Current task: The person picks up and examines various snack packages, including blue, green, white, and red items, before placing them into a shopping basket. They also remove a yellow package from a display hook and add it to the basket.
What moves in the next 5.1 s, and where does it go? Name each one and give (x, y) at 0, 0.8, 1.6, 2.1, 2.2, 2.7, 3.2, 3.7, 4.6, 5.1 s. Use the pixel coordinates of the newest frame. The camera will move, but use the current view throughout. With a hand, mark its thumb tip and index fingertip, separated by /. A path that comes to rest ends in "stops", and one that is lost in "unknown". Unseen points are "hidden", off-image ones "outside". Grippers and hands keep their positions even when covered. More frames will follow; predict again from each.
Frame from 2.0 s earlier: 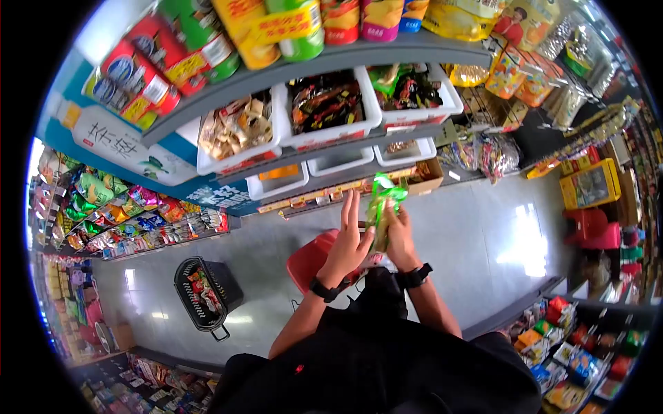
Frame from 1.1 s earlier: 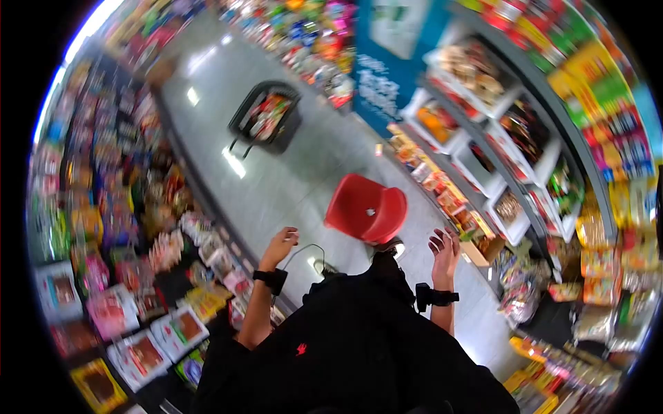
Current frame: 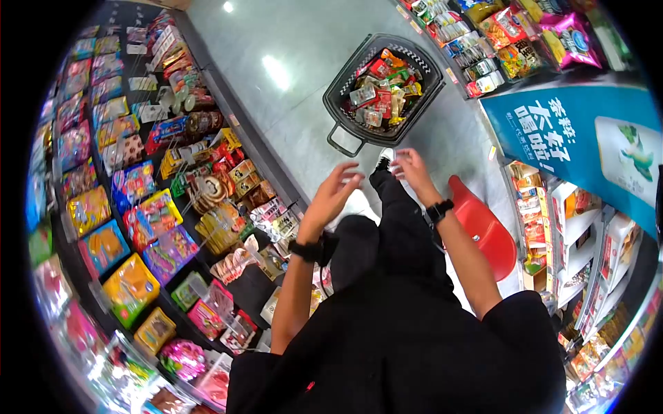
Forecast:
red snack pouch: (382, 103) (380, 84) (403, 81) (455, 90) (470, 101) (441, 98) (248, 84) (258, 119) (278, 195) (179, 55)
white konjac snack pouch: (363, 95) (367, 88) (378, 75) (401, 83) (400, 90) (331, 73) (270, 66) (252, 95) (245, 160) (160, 42)
left hand: (359, 177)/(359, 165) (365, 98)/(356, 87) (375, 80)/(375, 70) (397, 88)/(388, 72) (387, 95)/(382, 76) (306, 82)/(306, 63) (268, 114)/(309, 82) (274, 131)/(303, 112) (263, 184)/(280, 161) (151, 41)/(165, 33)
right hand: (397, 159)/(396, 155) (378, 102)/(390, 97) (397, 92)/(400, 92) (447, 112)/(446, 106) (457, 127)/(458, 121) (405, 152)/(424, 143) (310, 159)/(309, 129) (317, 188)/(304, 150) (310, 193)/(320, 185) (210, 65)/(216, 60)

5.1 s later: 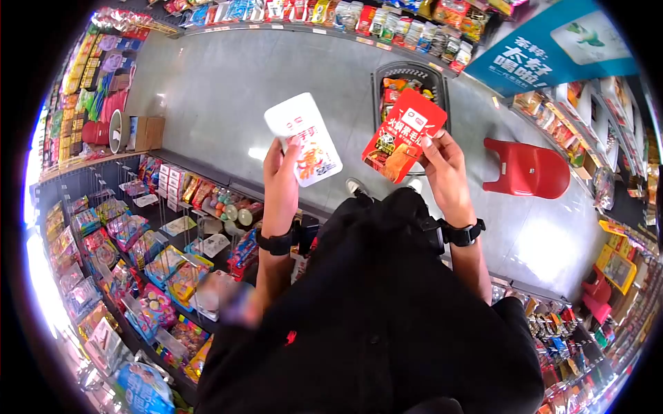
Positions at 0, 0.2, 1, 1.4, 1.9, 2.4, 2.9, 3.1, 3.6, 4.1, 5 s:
red snack pouch: (404, 136) (362, 116) (310, 11) (340, 39) (366, 22) (369, 28) stops
white konjac snack pouch: (304, 140) (255, 144) outside (312, 37) (306, 34) (312, 32) (320, 34) (323, 37) (325, 44) (310, 55) (303, 71)
left hand: (293, 140)/(298, 130) (246, 147)/(250, 138) outside/(283, 3) (310, 36)/(313, 38) (304, 33)/(307, 35) (308, 29)/(313, 33) (316, 33)/(319, 36) (318, 35)/(321, 39) (321, 43)/(324, 44) (306, 55)/(308, 57) (303, 81)/(300, 79)
right hand: (425, 138)/(421, 133) (383, 111)/(379, 104) outside (341, 31)/(344, 33) (366, 21)/(371, 22) (369, 23)/(374, 23) (367, 22)/(376, 18) (355, 27)/(356, 26) (330, 43)/(333, 45) (316, 53)/(320, 54) (309, 66)/(314, 66)

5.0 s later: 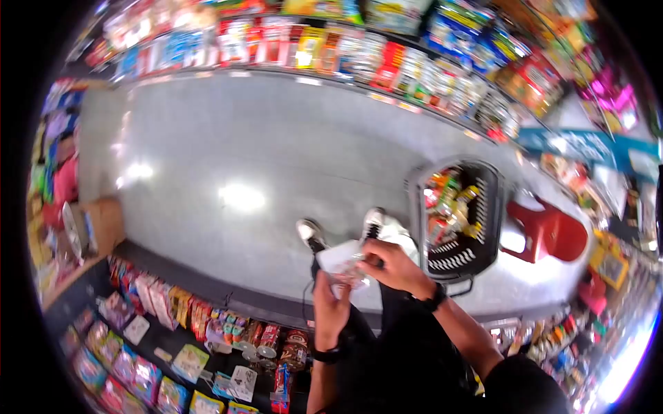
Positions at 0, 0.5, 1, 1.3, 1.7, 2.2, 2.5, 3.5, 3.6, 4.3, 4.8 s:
white konjac snack pouch: (343, 264) (284, 293) (299, 251) (335, 215) (417, 142) (458, 131) (462, 133) (258, 278) (249, 297) (246, 320) (222, 281)
left hand: (347, 281)/(338, 276) (289, 303)/(284, 294) (301, 263)/(295, 254) (339, 221)/(323, 211) (418, 148)/(410, 138) (458, 136)/(452, 131) (462, 139)/(457, 136) (262, 286)/(262, 280) (253, 304)/(251, 299) (256, 326)/(257, 323) (222, 301)/(226, 299)
right hand: (359, 266)/(366, 258) (288, 292)/(295, 281) (314, 246)/(322, 231) (445, 139)/(441, 138) (475, 135)/(472, 133) (484, 118)/(488, 110) (481, 126)/(480, 123) (268, 271)/(269, 265) (255, 287)/(257, 283) (233, 309)/(237, 305) (225, 262)/(234, 265)

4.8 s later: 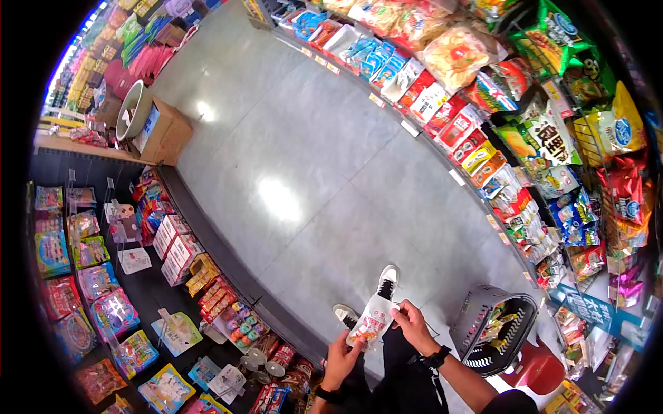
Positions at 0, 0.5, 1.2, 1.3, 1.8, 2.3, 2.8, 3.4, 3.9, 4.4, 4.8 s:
white konjac snack pouch: (372, 322) (417, 404) outside outside outside outside outside outside outside outside outside
left hand: (364, 340)/(360, 337) outside/(397, 412) outside outside outside outside outside outside outside outside outside
right hand: (392, 310)/(396, 315) (445, 387)/(443, 393) outside outside outside outside outside outside outside outside outside

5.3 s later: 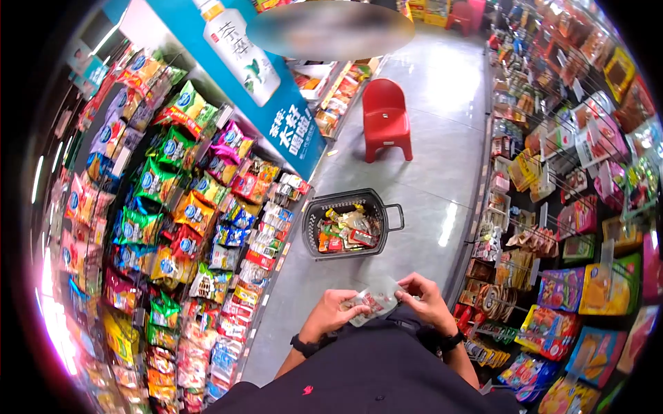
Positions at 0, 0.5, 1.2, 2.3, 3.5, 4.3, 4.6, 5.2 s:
white konjac snack pouch: (375, 300) (357, 299) (404, 247) (426, 92) (378, 61) (345, 92) (344, 103) (337, 108)
left hand: (368, 307)/(365, 300) (355, 306)/(347, 301) (403, 255)/(403, 251) (425, 99)/(428, 104) (393, 78)/(392, 82) (371, 122)/(371, 125) (350, 107)/(351, 109) (353, 117)/(353, 118)
right hand: (397, 293)/(397, 286) (381, 289)/(381, 282) (416, 270)/(416, 263) (436, 109)/(431, 100) (388, 62)/(387, 62) (348, 90)/(349, 90) (348, 100)/(348, 101) (338, 105)/(336, 102)

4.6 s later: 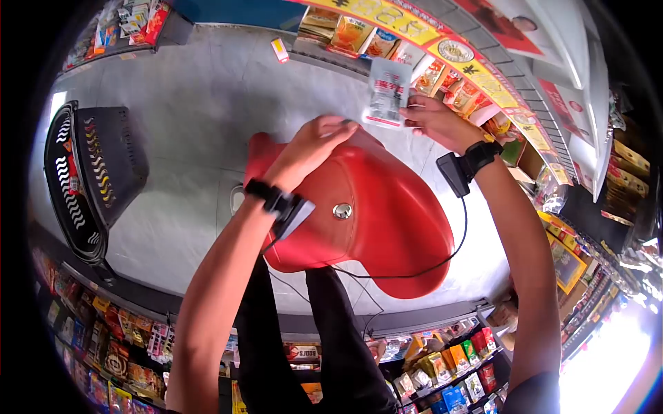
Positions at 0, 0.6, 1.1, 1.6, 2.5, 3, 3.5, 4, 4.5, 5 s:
white konjac snack pouch: (386, 93) (404, 60) (399, 58) (399, 58) hidden hidden hidden hidden hidden hidden
long yellow and red snack pack: hidden hidden hidden (89, 145) (89, 145) (90, 157) (91, 161) (66, 190) (62, 272) (124, 351)
left hand: (352, 126)/(349, 123) (337, 117)/(339, 115) (194, 322)/(195, 317) (244, 384)/(248, 380) (61, 299)/(64, 295) (73, 212)/(77, 210) (82, 169)/(88, 160) (55, 192)/(64, 188) (57, 289)/(63, 273) (133, 359)/(129, 350)
right hand: (399, 110)/(400, 109) (414, 66)/(426, 61) (429, 83)/(424, 83) (300, 362)/(295, 361) (62, 228)/(65, 223) (85, 148)/(82, 148) (83, 165)/(88, 155) (54, 202)/(60, 197) (46, 257)/(47, 246) (105, 350)/(103, 346)

